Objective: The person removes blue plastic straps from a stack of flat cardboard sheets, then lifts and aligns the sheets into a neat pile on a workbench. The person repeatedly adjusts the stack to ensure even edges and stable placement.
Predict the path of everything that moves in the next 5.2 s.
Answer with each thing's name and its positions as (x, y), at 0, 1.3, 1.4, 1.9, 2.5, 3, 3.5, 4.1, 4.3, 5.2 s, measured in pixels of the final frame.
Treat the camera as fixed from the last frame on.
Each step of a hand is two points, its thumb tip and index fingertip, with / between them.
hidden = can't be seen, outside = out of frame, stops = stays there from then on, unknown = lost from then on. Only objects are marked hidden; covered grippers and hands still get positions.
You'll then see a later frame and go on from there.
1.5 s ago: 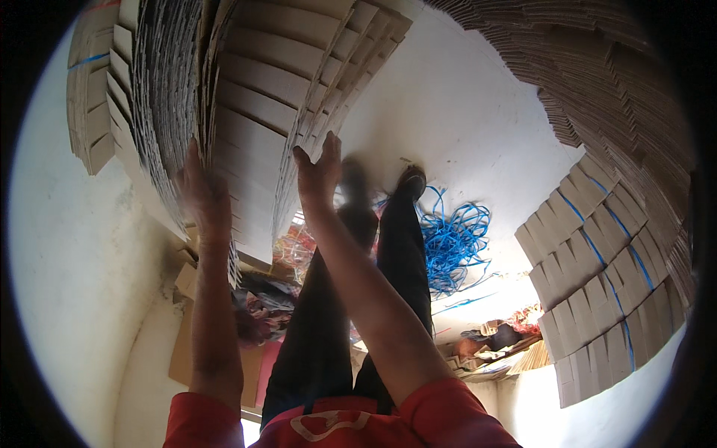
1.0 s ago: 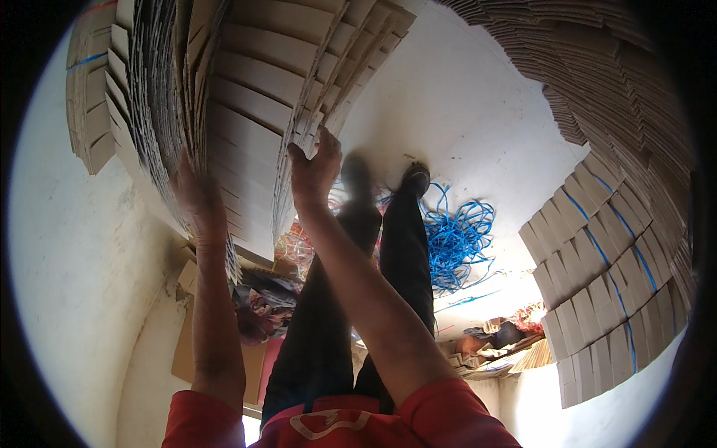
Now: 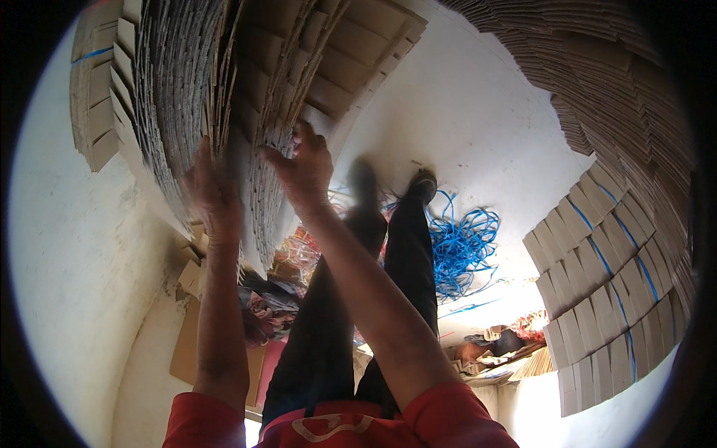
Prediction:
bundle of slotted brown cardboard sheets: (218, 95) (229, 97) (225, 96) (212, 93) (207, 88) (230, 109) (241, 125) (223, 331) (160, 422) outside
left hand: (220, 180)/(204, 142) (250, 161)/(210, 148) (248, 161)/(208, 147) (233, 167)/(194, 146) (233, 164)/(190, 145) (231, 162)/(187, 147) (237, 171)/(197, 150) (292, 419)/(263, 418) outside unknown
right hand: (267, 150)/(293, 125) (248, 153)/(251, 131) (246, 156)/(251, 132) (295, 140)/(353, 124) (266, 150)/(319, 126) (249, 177)/(282, 134) (237, 190)/(262, 136) (323, 377)/(322, 310) (334, 428)/(310, 375) outside

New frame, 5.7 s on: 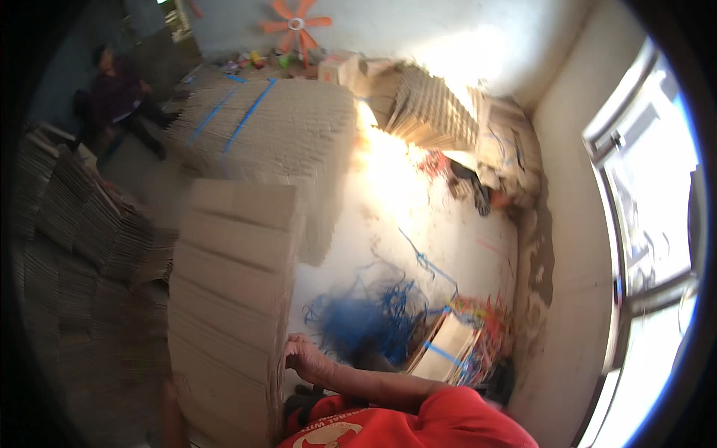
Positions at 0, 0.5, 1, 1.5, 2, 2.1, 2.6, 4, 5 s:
bundle of slotted brown cardboard sheets: (230, 330) (301, 240) (324, 169) (291, 188) (337, 164) (346, 158) (354, 108) (385, 82) (395, 87)
left hand: (183, 389)/(175, 364) (232, 262)/(230, 235) (281, 167)/(281, 165) (245, 204)/(232, 209) (294, 191)/(287, 196) (297, 189)/(291, 199) (309, 110)/(305, 122) (369, 76)/(365, 84) (397, 89)/(381, 82)
right hand: (280, 351)/(275, 347) (344, 297)/(332, 275) (359, 199)/(353, 192) (350, 203)/(324, 218) (406, 182)/(374, 193) (414, 174)/(382, 184) (408, 123)/(383, 131) (400, 68)/(398, 79) (406, 89)/(409, 86)

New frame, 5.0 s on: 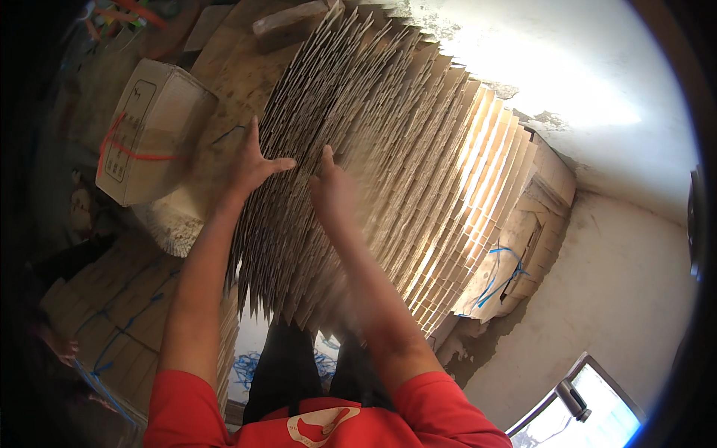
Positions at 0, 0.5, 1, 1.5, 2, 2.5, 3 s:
bundle of slotted brown cardboard sheets: (287, 157) (278, 156) (270, 149) (273, 146) (298, 144) (316, 135) (317, 153)
left hand: (291, 162)/(255, 120) (286, 166)/(250, 112) (271, 153)/(232, 107) (270, 156)/(243, 105) (296, 146)/(277, 100) (319, 152)/(286, 103) (332, 188)/(285, 122)
right hand: (312, 180)/(330, 147) (303, 176)/(313, 140) (298, 179)/(321, 144) (304, 181)/(320, 142) (309, 181)/(322, 143) (321, 173)/(334, 139) (340, 163)/(343, 141)

